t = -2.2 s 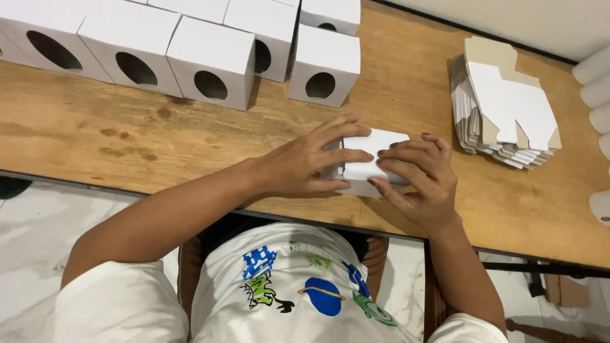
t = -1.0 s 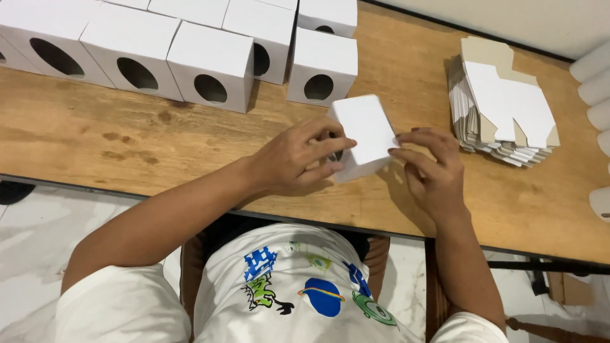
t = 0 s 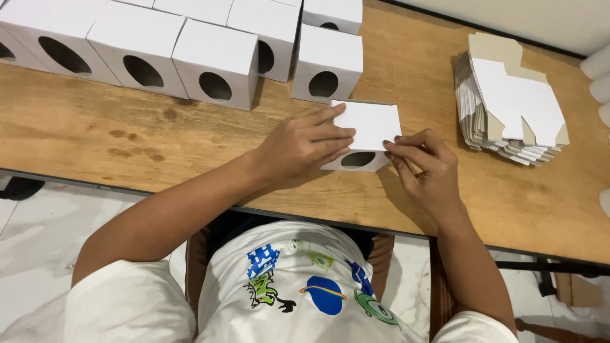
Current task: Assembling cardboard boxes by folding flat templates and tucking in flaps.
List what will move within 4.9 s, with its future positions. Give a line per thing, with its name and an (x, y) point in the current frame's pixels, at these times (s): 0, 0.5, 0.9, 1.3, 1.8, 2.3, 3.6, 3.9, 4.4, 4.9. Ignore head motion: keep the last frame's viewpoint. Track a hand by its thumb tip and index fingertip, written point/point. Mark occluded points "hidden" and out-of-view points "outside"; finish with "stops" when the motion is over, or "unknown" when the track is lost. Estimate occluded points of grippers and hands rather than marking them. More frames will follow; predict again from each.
white cardboard box with oval window: (362, 135) (353, 128) (334, 96) (328, 89) (287, 85) (269, 75) stops
white cardboard box template with oval window: (517, 96) (517, 96) (517, 96) (517, 96) (517, 96) (517, 96) (522, 95) (523, 96) (527, 82) (462, 82)
white cardboard box with oval window: (328, 63) (328, 63) (326, 43) (323, 37) (328, 48) stops
left hand: (349, 149)/(353, 143) (341, 137)/(339, 124) (299, 111)/(314, 90) (287, 108)/(309, 78) (258, 104)/(251, 71) (237, 74)/(227, 70) (314, 135)/(310, 116) (403, 187)/(405, 171) (434, 179)/(443, 160) (420, 80)/(390, 45)
right hand: (390, 151)/(387, 145) (382, 146)/(376, 133) (362, 115)/(350, 101) (357, 106)/(344, 94) (317, 101)/(303, 90) (303, 87)/(286, 77) (459, 97)/(465, 77) (497, 125)/(509, 133) (540, 107)/(540, 87) (539, 104)/(568, 92)

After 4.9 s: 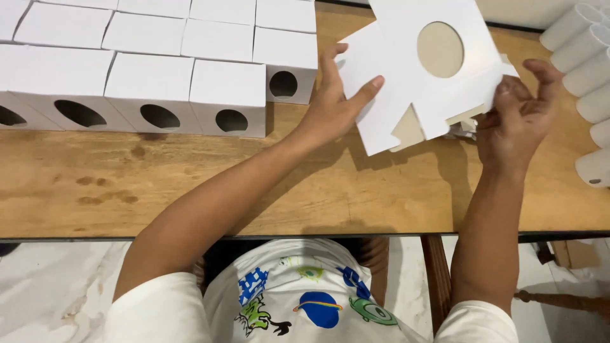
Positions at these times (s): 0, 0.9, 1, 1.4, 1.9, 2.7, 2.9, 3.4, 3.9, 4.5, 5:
white cardboard box template with oval window: (424, 71) (373, 174) (377, 168) (374, 163) (372, 156) (374, 152) (375, 151) (371, 145) (376, 142) (391, 126) (398, 140)
left hand: (378, 80)/(345, 47) (324, 75)/(371, 90) (332, 86)/(366, 86) (356, 109)/(367, 94) (341, 128)/(361, 86) (337, 132)/(351, 64) (323, 92)/(348, 74) (365, 134)/(361, 131) (365, 134)/(366, 137) (376, 134)/(380, 88) (385, 139)/(394, 146)
right hand: (499, 85)/(525, 71) (385, 164)/(384, 113) (390, 164)/(391, 109) (373, 178)/(371, 112) (377, 169)/(387, 102) (387, 148)/(395, 103) (388, 141)/(388, 108) (380, 144)/(382, 124) (388, 134)/(391, 134) (433, 103)/(435, 95) (423, 100)/(431, 91)

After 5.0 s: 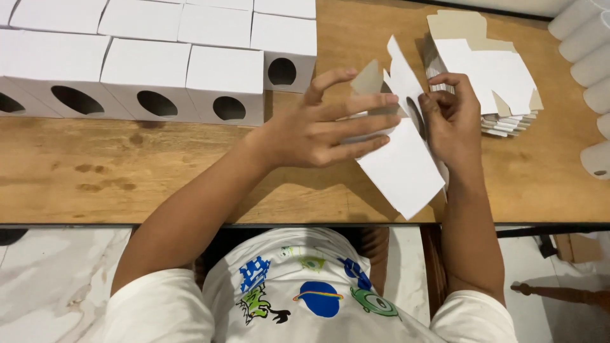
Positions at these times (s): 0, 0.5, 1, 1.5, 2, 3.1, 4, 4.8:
white cardboard box template with oval window: (397, 133) (381, 114) (378, 114) (381, 122) (446, 88) (411, 71) (406, 109) (405, 123)
left hand: (383, 131)/(392, 138) (348, 101)/(345, 113) (360, 121)/(368, 127) (377, 130)/(369, 127) (366, 118)/(328, 43) (362, 92)/(292, 17) (367, 148)/(365, 42) (348, 113)/(335, 69)
right hand: (424, 94)/(431, 85) (400, 119)/(396, 124) (392, 120)/(381, 128) (404, 115)/(397, 123) (524, 93)/(532, 83) (460, 100)/(450, 101) (440, 124)/(479, 77) (431, 188)/(464, 129)

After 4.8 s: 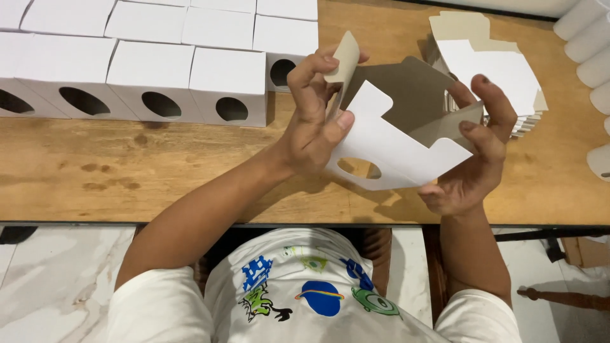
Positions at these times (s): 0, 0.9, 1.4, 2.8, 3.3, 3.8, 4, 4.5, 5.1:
white cardboard box template with oval window: (402, 122) (383, 100) (378, 101) (372, 111) (372, 111) (359, 98) (355, 94) (364, 125) (405, 114)
left hand: (347, 113)/(333, 69) (341, 130)/(322, 96) (342, 147)/(336, 66) (316, 145)/(328, 164) (321, 140)/(321, 158) (315, 122)/(311, 142) (297, 111)/(303, 136) (309, 137)/(313, 141) (353, 163)/(327, 129)
right hand: (429, 187)/(461, 127) (376, 148)/(379, 124) (377, 136)/(373, 128) (364, 146)/(372, 149) (384, 138)/(364, 148) (385, 121)/(378, 134) (389, 125)/(371, 140) (450, 190)/(415, 155) (462, 149)/(485, 118)

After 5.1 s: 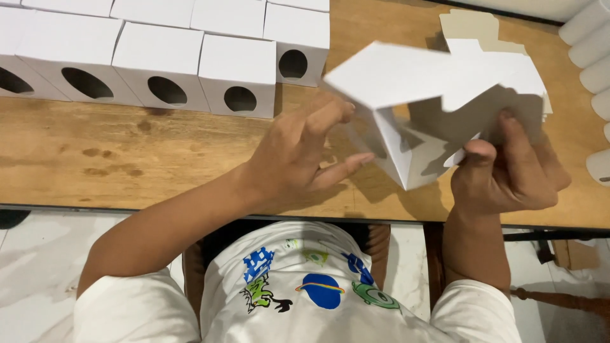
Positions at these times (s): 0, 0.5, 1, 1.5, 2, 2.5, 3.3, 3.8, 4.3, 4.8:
white cardboard box template with oval window: (424, 110) (408, 100) (375, 91) (372, 94) (364, 95) (315, 107) (362, 108) (364, 119) stops
left hand: (369, 157)/(347, 121) (386, 178)/(358, 127) (364, 146)/(352, 116) (379, 166)/(366, 144) (369, 168)/(372, 134) (355, 154)/(344, 111) (307, 144)/(343, 126) (336, 131)/(339, 143) (340, 126)/(338, 137) (332, 124)/(339, 142)
right hand: (479, 147)/(502, 117) (440, 146)/(476, 137) (381, 168)/(390, 138) (390, 149)/(394, 132) (389, 143)/(402, 129) (377, 160)/(392, 141) (379, 159)/(381, 144) (393, 163)/(393, 139) (395, 158)/(375, 155) (381, 174)/(382, 160)

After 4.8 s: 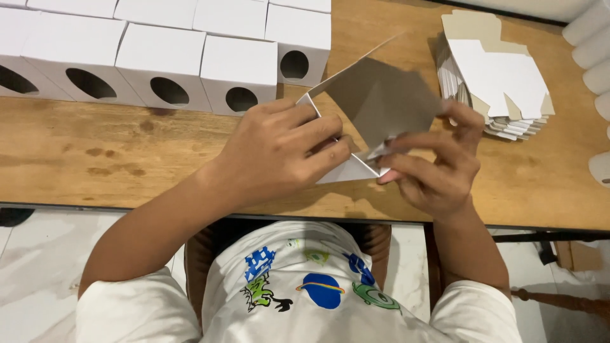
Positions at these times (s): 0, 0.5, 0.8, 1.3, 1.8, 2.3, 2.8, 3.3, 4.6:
white cardboard box template with oval window: (364, 116) (363, 118) (374, 122) (377, 106) (395, 113) (385, 132) (396, 140) (399, 132) (397, 126)
left hand: (332, 125)/(339, 144) (321, 109)/(323, 117) (354, 127)/(337, 127) (347, 157)/(360, 153) (361, 165)/(372, 143) (354, 172)/(364, 159) (355, 156)/(347, 165) (353, 158)/(359, 162) (339, 126)/(342, 135)
right hand: (381, 175)/(382, 162) (420, 131)/(396, 145) (425, 139)/(397, 159) (408, 143)/(387, 150) (437, 133)/(410, 145) (408, 155)/(412, 171) (424, 157)/(418, 172) (428, 147)/(420, 158) (418, 140)/(414, 152)

